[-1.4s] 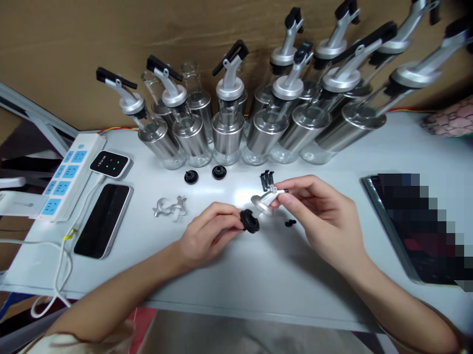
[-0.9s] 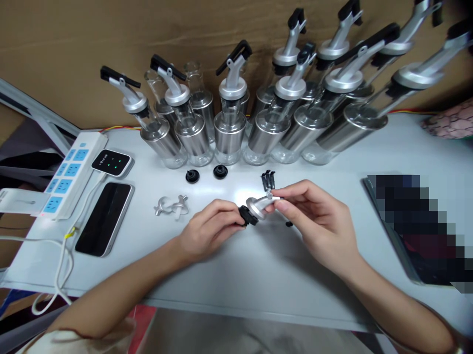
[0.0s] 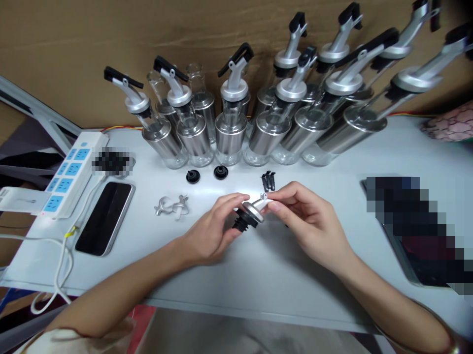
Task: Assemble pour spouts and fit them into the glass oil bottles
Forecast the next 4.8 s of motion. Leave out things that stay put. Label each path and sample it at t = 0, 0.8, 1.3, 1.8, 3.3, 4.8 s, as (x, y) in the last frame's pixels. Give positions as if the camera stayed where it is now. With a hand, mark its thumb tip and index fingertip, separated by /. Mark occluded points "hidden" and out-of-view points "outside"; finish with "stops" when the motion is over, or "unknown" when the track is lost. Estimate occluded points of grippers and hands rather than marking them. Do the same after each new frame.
black ribbed stopper: (245, 219) (248, 226) (248, 227) (245, 220) (246, 229) (246, 234)
silver pour spout body: (255, 209) (255, 216) (255, 216) (247, 210) (245, 216) (246, 221)
left hand: (239, 231)/(251, 200) (245, 244)/(260, 209) (248, 238)/(261, 215) (244, 229)/(254, 208) (241, 239)/(229, 235) (243, 237)/(229, 233)
right hand: (264, 203)/(268, 204) (260, 206)/(263, 210) (258, 207)/(262, 212) (251, 229)/(249, 215) (254, 243)/(249, 231) (249, 241)/(247, 234)

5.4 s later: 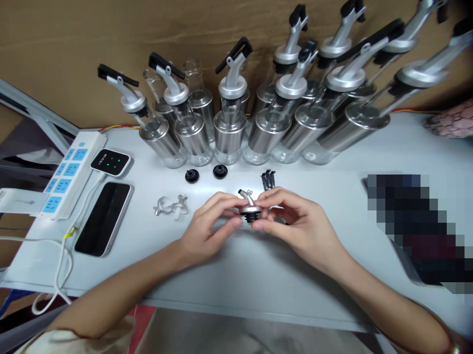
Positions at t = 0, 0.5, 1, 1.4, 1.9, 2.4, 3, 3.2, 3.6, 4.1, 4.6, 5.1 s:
black ribbed stopper: (251, 216) (243, 216) (236, 224) (246, 230) (249, 232) (248, 231) (248, 230) (247, 229) (246, 230) (243, 225) (250, 237) (248, 233)
silver pour spout body: (250, 205) (246, 206) (238, 212) (249, 218) (253, 218) (252, 217) (251, 217) (250, 216) (249, 215) (245, 211) (253, 220) (251, 219)
black spout lever: (273, 179) (273, 179) (274, 186) (276, 185) (282, 179) (256, 201) (256, 201) (254, 200) (253, 200) (255, 199) (258, 197) (254, 202)
left hand: (242, 223)/(253, 206) (246, 226)/(248, 208) (238, 226)/(248, 217) (249, 235)/(260, 223) (253, 240)/(263, 223) (252, 241)/(262, 224) (250, 238)/(260, 221) (250, 236)/(257, 222) (251, 239)/(258, 221) (248, 236)/(256, 217) (253, 246)/(258, 228) (251, 245)/(256, 224)
right hand: (250, 223)/(260, 213) (256, 210)/(252, 214) (280, 196)/(281, 201) (290, 195)/(285, 199) (292, 190)/(290, 191) (263, 211)/(267, 215) (265, 211)/(264, 211) (264, 209)/(263, 209) (267, 210)/(263, 214) (267, 209)/(262, 208) (268, 205)/(264, 204) (264, 211)/(264, 216)

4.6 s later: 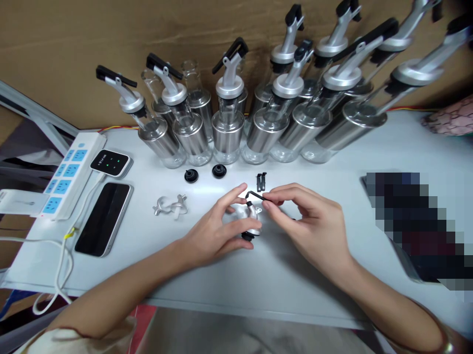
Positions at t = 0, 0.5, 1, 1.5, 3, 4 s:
black ribbed stopper: (248, 236) (246, 232) (243, 231) (239, 229) hidden hidden
silver pour spout body: (252, 219) (250, 219) (247, 217) (242, 215) (249, 224) hidden
black spout lever: (256, 196) (252, 201) (252, 201) (249, 202) (247, 224) hidden
left hand: (252, 245)/(256, 227) (250, 244)/(255, 223) (248, 242)/(252, 221) (246, 241)/(249, 218) (239, 217)/(241, 219) (241, 224)/(249, 226)
right hand: (266, 204)/(262, 203) (263, 210)/(262, 215) (261, 211)/(259, 211) (248, 226)/(249, 212) (259, 219)/(240, 210) (273, 234)/(266, 244)

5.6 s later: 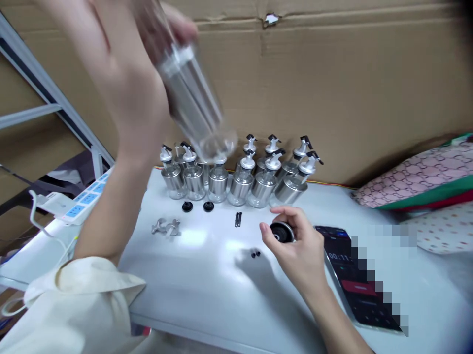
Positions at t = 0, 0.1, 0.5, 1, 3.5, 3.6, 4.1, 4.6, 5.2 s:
black ribbed stopper: (280, 233) (275, 232) (251, 213) (229, 202) hidden hidden hidden hidden hidden
silver pour spout body: (285, 223) (280, 221) (262, 209) (237, 197) hidden (236, 175) (218, 167) (217, 167) (218, 163)
black spout lever: hidden hidden hidden (251, 188) hidden (245, 165) (222, 155) (222, 159) (225, 150)
glass oil bottle with steel sleeve: hidden hidden (208, 240) (221, 218) (228, 200) (222, 193) (213, 180) stops
glass oil bottle with steel sleeve and spout: (217, 184) (217, 184) (217, 184) (217, 184) (217, 184) (217, 184) (214, 164) (221, 157) (220, 163)
right hand: (264, 224)/(272, 218) (259, 224)/(269, 209) (247, 224)/(253, 198) (244, 199)/(243, 177) unknown

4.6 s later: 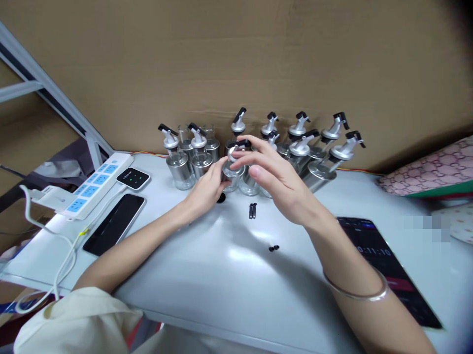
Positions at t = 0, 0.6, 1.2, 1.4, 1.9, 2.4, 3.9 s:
silver pour spout body: (238, 153) (238, 147) (238, 142) stops
black spout lever: (243, 144) (243, 132) stops
glass oil bottle with steel sleeve and spout: (236, 141) (234, 152) stops
silver pour spout body: hidden hidden (192, 225) (208, 228) (213, 228) (221, 237) (252, 223)
left hand: (230, 180)/(232, 158) (210, 190)/(218, 176) (191, 227)/(195, 216) (205, 228)/(209, 220) (208, 227)/(215, 221) (218, 238)/(228, 235) (249, 255)/(252, 232)
right hand: (245, 167)/(232, 174) (225, 172)/(221, 158) (248, 149)/(223, 134) (246, 149)/(224, 137) (246, 142)/(221, 144) (237, 156)/(217, 149) (257, 221)/(254, 220)

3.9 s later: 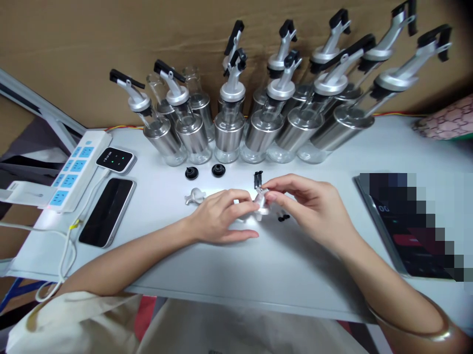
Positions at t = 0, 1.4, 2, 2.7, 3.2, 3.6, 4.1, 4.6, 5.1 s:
silver pour spout body: (260, 202) (258, 205) (258, 206) (259, 207) (261, 209) (261, 209) (262, 201) (246, 210) (241, 213)
small black nozzle cap: (281, 218) (267, 194) (271, 195) (271, 197) (273, 198) (272, 199) hidden hidden hidden
black ribbed stopper: (218, 170) (218, 170) (218, 170) (218, 170) (218, 170) (218, 170) (219, 173) (220, 175) (245, 197)
left hand: (256, 232)/(258, 208) (249, 222)/(258, 209) (249, 219)/(256, 209) (249, 223)/(261, 210) (254, 229)/(259, 214) (254, 228)/(260, 213) (235, 192)/(240, 174) (217, 176)/(222, 175) (242, 202)/(235, 201)
right hand: (264, 194)/(260, 192) (266, 193)/(259, 194) (269, 184)/(265, 195) (266, 188)/(264, 197) (267, 187)/(256, 202) (265, 189)/(255, 203) (269, 185)/(263, 196) (251, 211)/(241, 214) (243, 227)/(242, 230)

